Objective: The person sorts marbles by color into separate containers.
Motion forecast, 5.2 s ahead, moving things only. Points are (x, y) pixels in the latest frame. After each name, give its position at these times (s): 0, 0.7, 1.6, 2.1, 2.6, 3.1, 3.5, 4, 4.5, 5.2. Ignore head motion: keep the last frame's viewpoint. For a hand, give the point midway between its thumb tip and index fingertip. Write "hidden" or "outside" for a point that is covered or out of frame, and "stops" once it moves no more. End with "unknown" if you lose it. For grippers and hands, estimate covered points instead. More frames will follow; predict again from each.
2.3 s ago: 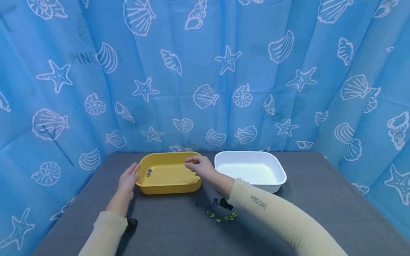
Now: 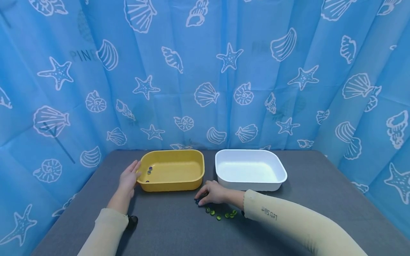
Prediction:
blue glass marble: (197, 201) (196, 202) (197, 187) (190, 167) (183, 164) (181, 166) (179, 170) (179, 172) (164, 170) (164, 170)
right hand: (201, 202) (201, 202) (201, 187) (194, 167) (186, 164) (183, 168) (183, 171) (183, 169) (182, 162) (202, 177)

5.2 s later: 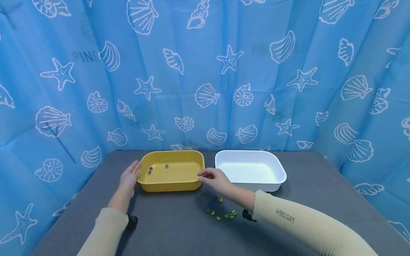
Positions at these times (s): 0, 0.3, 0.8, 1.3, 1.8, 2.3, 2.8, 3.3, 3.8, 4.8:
blue glass marble: (213, 198) (213, 198) (213, 198) (213, 198) (213, 199) (213, 200) (211, 194) (204, 174) (194, 164) (179, 173)
right hand: (202, 178) (210, 189) (218, 200) (218, 202) (219, 203) (218, 203) (214, 195) (206, 175) (197, 164) (183, 172)

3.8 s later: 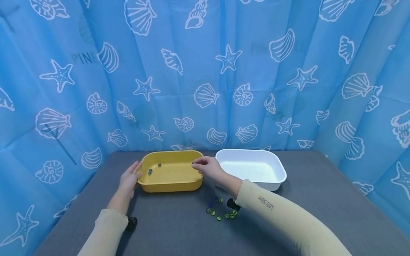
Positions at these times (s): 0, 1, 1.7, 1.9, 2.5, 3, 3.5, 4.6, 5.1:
blue glass marble: (193, 164) (179, 173) (180, 176) (181, 179) hidden hidden hidden hidden hidden
right hand: (196, 164) (182, 172) (183, 173) (183, 163) (192, 161) (207, 180) (216, 195) (219, 200) (220, 201)

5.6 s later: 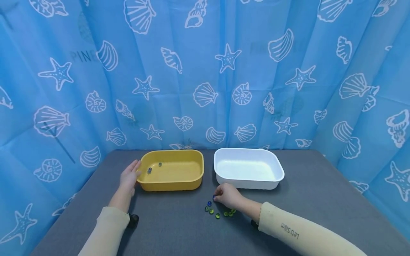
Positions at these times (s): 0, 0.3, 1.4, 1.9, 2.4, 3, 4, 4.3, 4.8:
blue glass marble: (215, 197) (211, 194) (194, 170) (180, 164) (176, 165) (179, 173) (175, 180) hidden hidden
right hand: (218, 199) (214, 196) (197, 172) (183, 165) (179, 165) (182, 173) (186, 158) (189, 162) (197, 179)

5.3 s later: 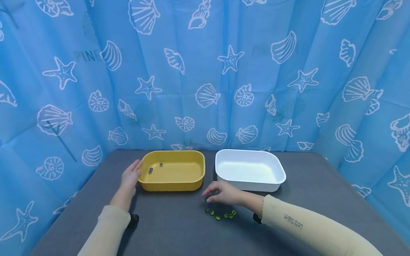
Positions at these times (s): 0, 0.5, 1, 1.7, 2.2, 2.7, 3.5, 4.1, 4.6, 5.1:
blue glass marble: (210, 205) (210, 205) (210, 206) (209, 205) (209, 204) (208, 202) (204, 187) (198, 169) (191, 163) (184, 164)
right hand: (208, 198) (212, 204) (213, 206) (213, 207) (212, 205) (211, 203) (206, 188) (199, 170) (193, 163) (186, 165)

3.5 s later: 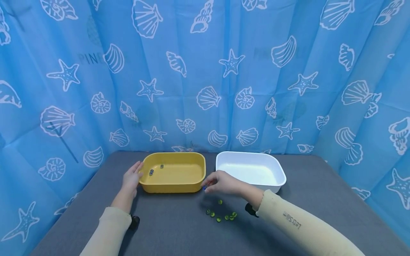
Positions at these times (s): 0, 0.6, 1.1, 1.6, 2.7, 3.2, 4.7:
blue glass marble: (205, 188) (199, 170) (192, 164) (185, 166) (181, 177) (181, 178) hidden
right hand: (207, 189) (200, 171) (194, 165) (187, 167) (183, 177) (183, 164) (259, 164)

